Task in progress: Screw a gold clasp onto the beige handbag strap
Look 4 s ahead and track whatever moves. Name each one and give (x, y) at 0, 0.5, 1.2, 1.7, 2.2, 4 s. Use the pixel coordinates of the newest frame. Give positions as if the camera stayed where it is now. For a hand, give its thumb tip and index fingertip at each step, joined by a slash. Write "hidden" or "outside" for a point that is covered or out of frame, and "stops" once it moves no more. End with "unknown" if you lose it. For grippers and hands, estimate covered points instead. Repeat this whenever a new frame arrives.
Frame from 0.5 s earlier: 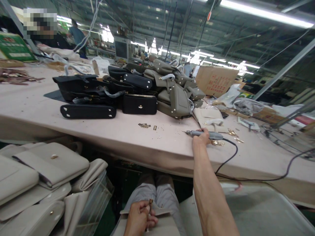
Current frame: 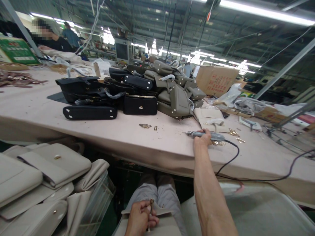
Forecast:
gray corded electric screwdriver: (208, 136) (208, 136) (208, 136) (211, 144) (193, 193) (166, 204)
small gold clasp: (152, 203) (151, 202) (151, 203) (152, 203) (153, 205) (150, 209)
left hand: (155, 201)/(153, 206) (154, 202)/(154, 206) (152, 203)/(153, 206) (157, 206)/(155, 205) (158, 212)/(156, 209) (154, 214)/(156, 213)
right hand: (206, 130)/(209, 133) (206, 130)/(210, 134) (206, 129)/(210, 135) (211, 135)/(211, 137) (185, 183)/(189, 185) (147, 205)/(153, 210)

